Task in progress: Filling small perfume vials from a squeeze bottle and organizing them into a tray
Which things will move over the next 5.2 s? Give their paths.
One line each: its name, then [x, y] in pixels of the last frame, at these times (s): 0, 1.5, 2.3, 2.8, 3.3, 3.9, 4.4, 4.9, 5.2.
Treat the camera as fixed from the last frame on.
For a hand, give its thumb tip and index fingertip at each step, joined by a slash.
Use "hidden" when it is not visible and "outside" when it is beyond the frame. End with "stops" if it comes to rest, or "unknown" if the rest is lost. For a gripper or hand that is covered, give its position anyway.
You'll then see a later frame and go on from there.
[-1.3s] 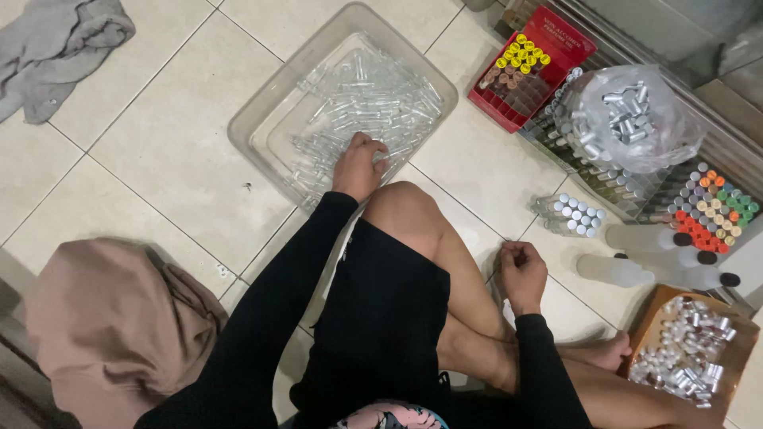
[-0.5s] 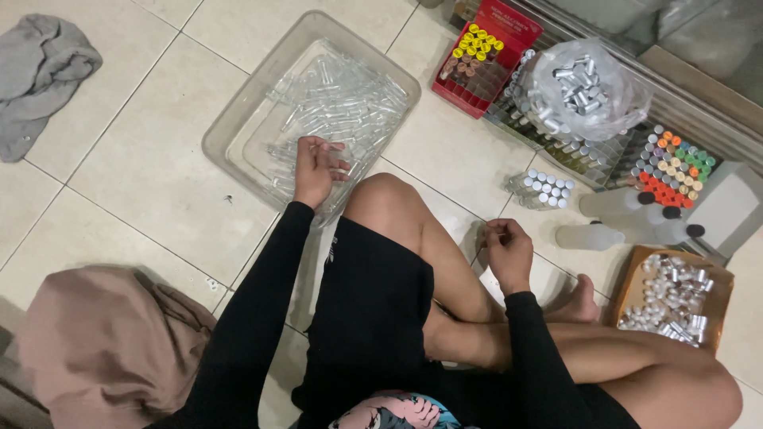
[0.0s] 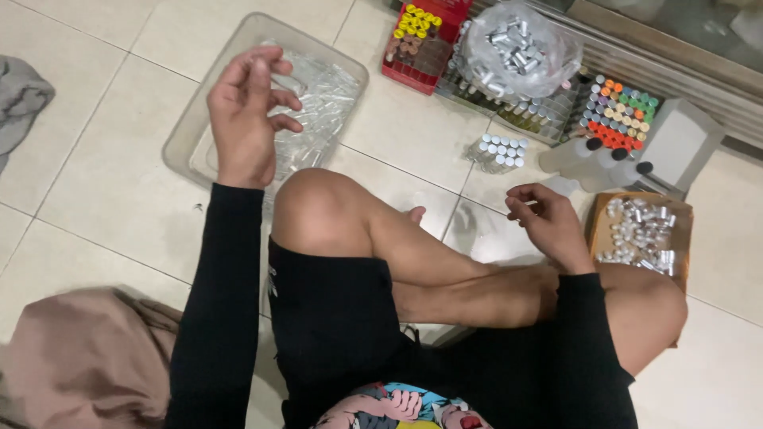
clear glass vial: [284, 81] [529, 129] [532, 143] [531, 152] [534, 147] [530, 151] [524, 154] stops
translucent plastic squeeze bottle: [557, 187] [605, 160] [595, 139] [583, 143] [586, 143] [580, 144] stops
left hand: [262, 58]/[279, 54] [537, 126]/[542, 126] [541, 149]/[551, 141] [540, 158]/[551, 146] [544, 152]/[555, 136] [537, 157]/[548, 141] [531, 161]/[538, 145] [535, 161]/[540, 143] [537, 161]/[542, 141]
right hand: [508, 198]/[508, 198] [579, 181]/[589, 158] [573, 144]/[608, 111] [566, 149]/[600, 116] [567, 148]/[602, 116] [565, 154]/[597, 118] [565, 159]/[591, 120] stops

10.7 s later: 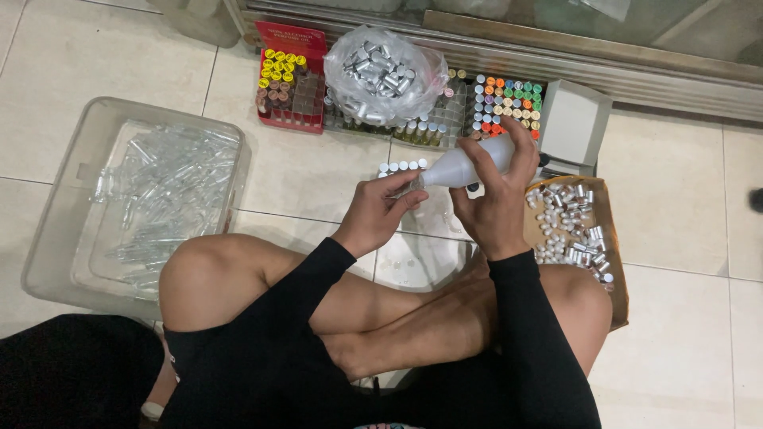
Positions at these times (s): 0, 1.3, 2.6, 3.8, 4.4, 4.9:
clear glass vial: [405, 188] [408, 189] [407, 186] [402, 193] [402, 182] [390, 169]
translucent plastic squeeze bottle: [465, 163] [466, 164] [442, 210] [433, 209] [448, 201] [458, 200]
left hand: [424, 195]/[424, 172] [424, 195]/[425, 172] [423, 193]/[423, 178] [417, 189]/[424, 186] [412, 185]/[414, 169] [386, 171]/[395, 159]
right hand: [460, 171]/[460, 143] [460, 172]/[459, 142] [424, 225]/[435, 181] [418, 226]/[426, 184] [428, 220]/[443, 182] [441, 214]/[461, 186]

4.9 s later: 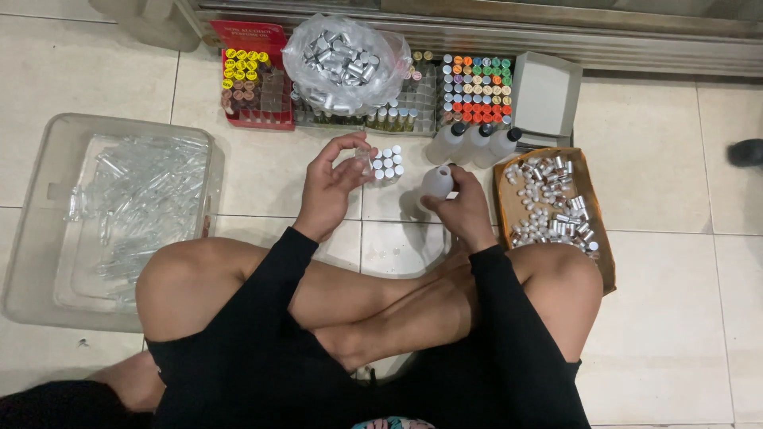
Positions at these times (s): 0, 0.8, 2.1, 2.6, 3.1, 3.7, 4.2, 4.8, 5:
clear glass vial: [362, 158] [364, 168] [397, 197] [403, 194] [415, 199] [408, 189] [370, 222] [357, 243] [344, 250]
small vial applicator insert: hidden hidden hidden hidden [567, 176] [451, 172] [375, 217] [367, 236] [356, 247]
left hand: [359, 160]/[366, 147] [371, 171]/[373, 158] [396, 200]/[407, 190] [402, 195]/[408, 187] [417, 198]/[424, 190] [407, 191]/[419, 177] [392, 221]/[400, 200] [372, 247]/[380, 227] [359, 253]/[372, 234]
right hand: [423, 200]/[441, 170] [418, 185]/[435, 160] [544, 204]/[540, 198] [523, 204]/[528, 201] [563, 179]/[570, 173] [454, 179]/[448, 171] [391, 221]/[382, 221] [387, 248]/[376, 226] [382, 253]/[362, 235]

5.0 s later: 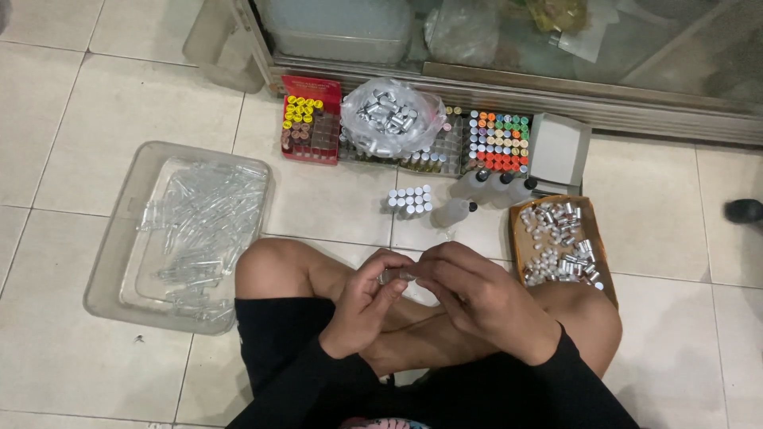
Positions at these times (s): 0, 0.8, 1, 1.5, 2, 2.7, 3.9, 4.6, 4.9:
clear glass vial: [391, 276] [405, 259] [407, 256] [405, 248] [396, 249] [384, 251] [333, 236] [334, 233] [324, 210]
small vial applicator insert: [408, 275] [421, 259] [422, 256] [417, 248] [407, 247] [398, 250] [345, 228] [345, 225] [338, 201]
left hand: [405, 279]/[414, 265] [404, 262]/[420, 250] [406, 259]/[420, 248] [403, 249]/[418, 244] [390, 250]/[408, 244] [386, 253]/[388, 249] [334, 232]/[338, 231] [335, 230]/[337, 229] [317, 202]/[322, 205]
right hand: [428, 281]/[413, 266] [431, 264]/[424, 260] [434, 261]/[432, 264] [432, 251]/[433, 265] [412, 247]/[415, 260] [405, 256]/[405, 252] [405, 141]/[406, 130] [411, 128]/[402, 111] [407, 182]/[420, 169]

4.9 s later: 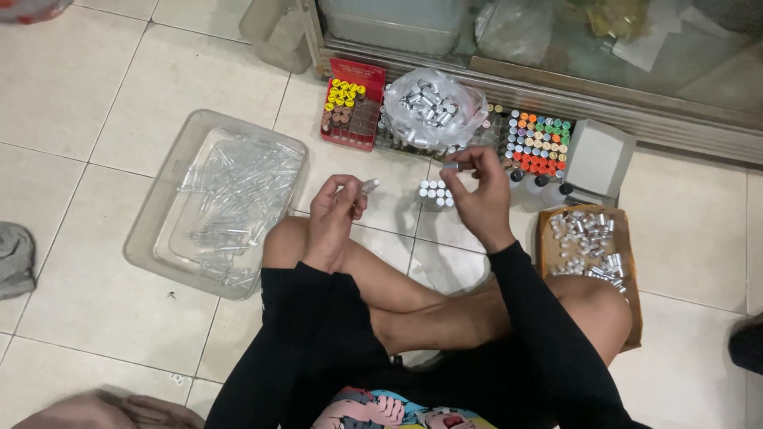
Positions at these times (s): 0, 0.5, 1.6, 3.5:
clear glass vial: [359, 191] [387, 222] [399, 233] [430, 222]
small vial applicator insert: [373, 184] [410, 218] hidden hidden
silver metal cap: [452, 167] [433, 219] [430, 234] [447, 215]
left hand: [354, 182]/[358, 186] [395, 211]/[397, 209] [417, 234]/[412, 220] [435, 225]/[433, 213]
right hand: [443, 172]/[459, 160] [429, 228]/[439, 217] [444, 237]/[439, 228] unknown

